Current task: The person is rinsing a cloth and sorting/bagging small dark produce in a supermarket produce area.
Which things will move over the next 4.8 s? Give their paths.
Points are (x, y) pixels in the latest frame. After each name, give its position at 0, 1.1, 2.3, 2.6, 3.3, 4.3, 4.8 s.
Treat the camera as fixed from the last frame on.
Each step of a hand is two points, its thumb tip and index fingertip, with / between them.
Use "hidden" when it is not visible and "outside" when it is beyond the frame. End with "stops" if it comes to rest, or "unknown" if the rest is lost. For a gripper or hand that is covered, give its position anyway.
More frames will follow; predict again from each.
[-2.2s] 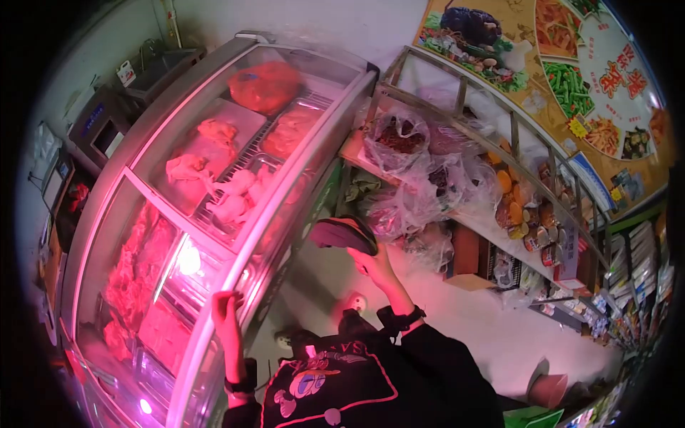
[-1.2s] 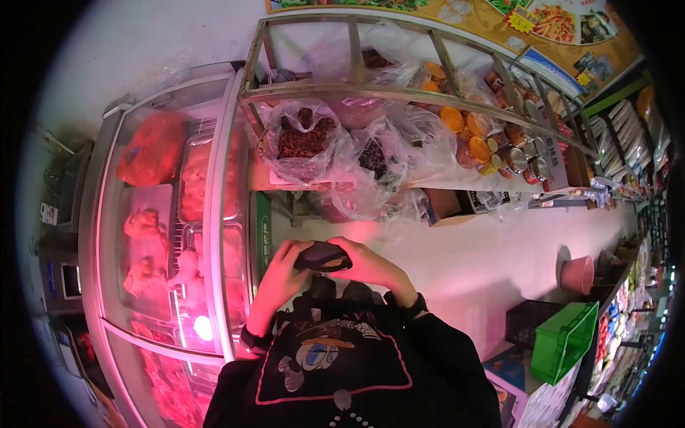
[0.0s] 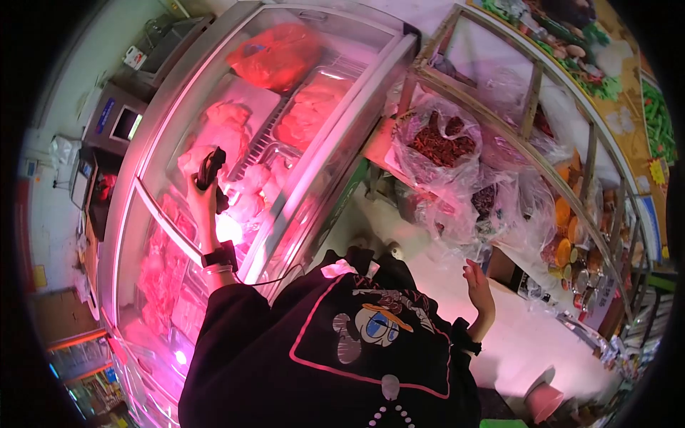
brown and dark gray cloth: (212, 174) (227, 167) (221, 185) stops
clear bag of dried red chilies: (439, 146) (439, 146) (439, 146) (439, 146) (442, 135) (438, 135) (449, 128)
left hand: (215, 175)/(201, 173) (241, 180)/(215, 171) (402, 178)/(408, 168) (396, 166)/(404, 161) (425, 136)/(448, 123) (420, 139)/(431, 129) (416, 143)/(423, 133)
right hand: (467, 266)/(466, 258) (477, 266)/(482, 265) (459, 222)/(461, 210) (456, 182)/(455, 172) (465, 148)/(468, 132) (452, 140)/(459, 136) (461, 130)/(463, 125)

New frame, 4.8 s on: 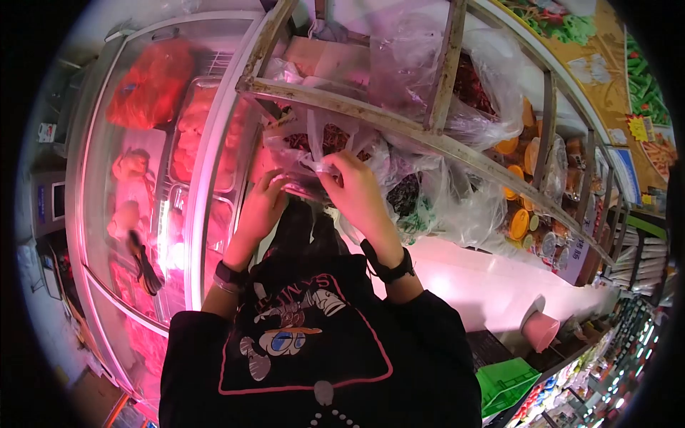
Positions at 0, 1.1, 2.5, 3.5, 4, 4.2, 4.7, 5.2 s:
brown and dark gray cloth: (143, 263) (143, 263) (149, 272) (192, 224) (220, 206) (215, 226) (209, 242) (201, 238)
clear bag of dried red chilies: (321, 153) (206, 260) (106, 246) (95, 211) stops
left hand: (281, 191)/(287, 175) (193, 292)/(187, 281) (151, 304)/(137, 301) (160, 283)/(144, 269) (163, 253)/(153, 241) (161, 255)/(156, 239) (147, 265)/(145, 252) (136, 272)/(132, 255)
right hand: (325, 172)/(327, 161) (137, 289)/(131, 286) (73, 251)/(65, 228) (174, 247)/(173, 224) (200, 250)/(211, 232) (203, 251)/(198, 229) (215, 258)/(212, 247) (241, 254)/(230, 244)

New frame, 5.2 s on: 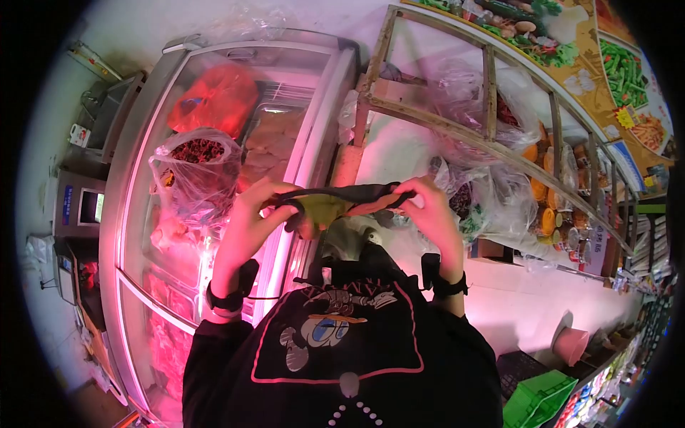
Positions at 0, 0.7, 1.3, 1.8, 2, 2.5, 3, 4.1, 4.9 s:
brown and dark gray cloth: (334, 205) (343, 212) (356, 203) (349, 193) (347, 182) (345, 198) (332, 210) (342, 216) (351, 213)
left hand: (290, 208)/(294, 188) (286, 225)/(287, 202) (286, 193)/(282, 190) (335, 214)/(340, 187) (343, 217)/(343, 188) (307, 180)/(314, 161) (281, 175)/(284, 169) (329, 224)/(333, 197) (328, 228)/(330, 211)
right hand: (403, 199)/(399, 186) (428, 184)/(429, 175) (430, 185)/(433, 183) (372, 183)/(377, 176) (345, 197)/(348, 187) (375, 194)/(378, 179) (373, 236)/(362, 225) (344, 213)/(349, 197) (351, 216)/(365, 208)

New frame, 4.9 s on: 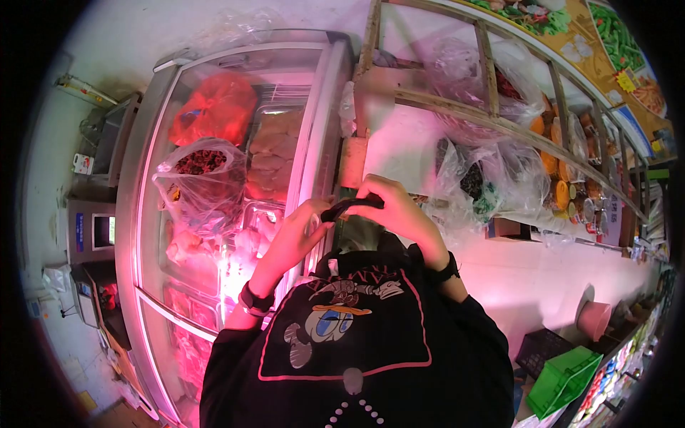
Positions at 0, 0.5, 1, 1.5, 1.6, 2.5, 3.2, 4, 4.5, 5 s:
brown and dark gray cloth: (351, 207) (353, 208) (294, 225) (214, 329) (213, 345) (265, 297) (282, 294) (280, 294) stops
clear bag of dried red chilies: (201, 185) (201, 185) (201, 185) (201, 185) (201, 185) (201, 185) (201, 185) (226, 200) (177, 251) (158, 269)
left hand: (330, 224)/(330, 206) (326, 229)/(319, 215) (251, 254)/(229, 254) (183, 356)/(158, 358) (182, 368)/(158, 365) (265, 317)/(258, 311) (288, 325)/(279, 315) (273, 293)/(253, 286) (274, 360)/(258, 362) (273, 376)/(260, 377)
right hand: (351, 209)/(365, 200) (357, 209)/(368, 202) (314, 214)/(307, 200) (200, 336)/(177, 326) (190, 349)/(175, 341) (264, 286)/(253, 283) (295, 283)/(285, 285) (261, 181)/(255, 176) (202, 248)/(196, 212) (184, 270)/(175, 240)

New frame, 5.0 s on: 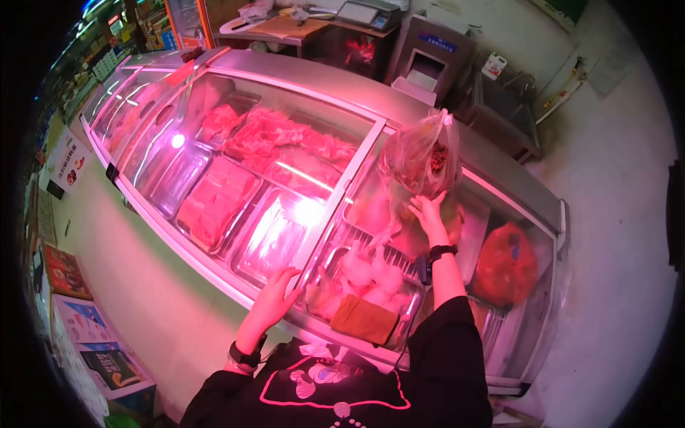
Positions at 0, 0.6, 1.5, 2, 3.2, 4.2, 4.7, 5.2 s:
clear bag of dried red chilies: (423, 156) (446, 140) stops
translucent bag of dark produce: outside outside outside outside outside outside (453, 395) (460, 208)
left hand: (298, 291)/(296, 272) (369, 312)/(382, 297) (407, 398)/(417, 399) (395, 414)/(399, 413) outside (381, 426)/(402, 425) (440, 389)/(464, 373) (447, 196)/(448, 170)
right hand: (416, 195)/(443, 191) (457, 317)/(459, 310) outside outside outside outside outside (423, 422)/(439, 420)

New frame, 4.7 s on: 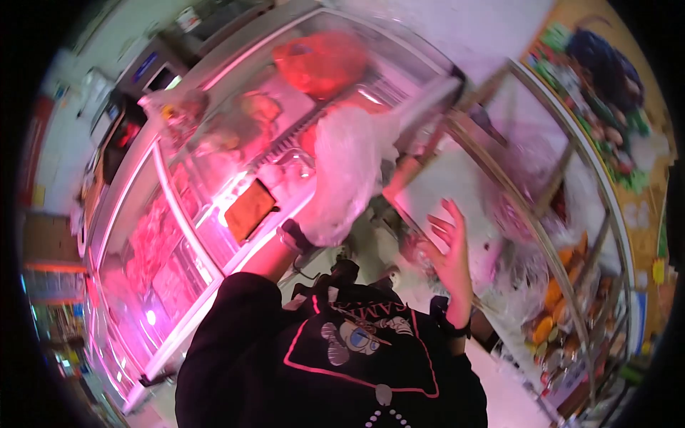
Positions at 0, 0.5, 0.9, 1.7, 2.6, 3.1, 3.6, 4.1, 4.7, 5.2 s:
translucent bag of dark produce: (345, 171) (207, 114) (213, 102) (226, 78) (235, 107) (235, 107) (220, 113) (203, 119) (184, 138) (184, 138)
small dark produce piece: (486, 246) (486, 246) (486, 246) (486, 246) (477, 230) (466, 213) (450, 191) (329, 108) (245, 99) (231, 109)
left hand: (359, 182)/(346, 150) (211, 119)/(191, 114) unknown
right hand: (417, 242)/(442, 202) (378, 218)/(390, 198) (356, 199)/(365, 184) (431, 204)/(438, 194) (489, 229)/(502, 231) (485, 240)/(487, 245) (428, 189)/(432, 187) (280, 112)/(285, 105) (208, 104)/(212, 101) (198, 114)/(204, 107)

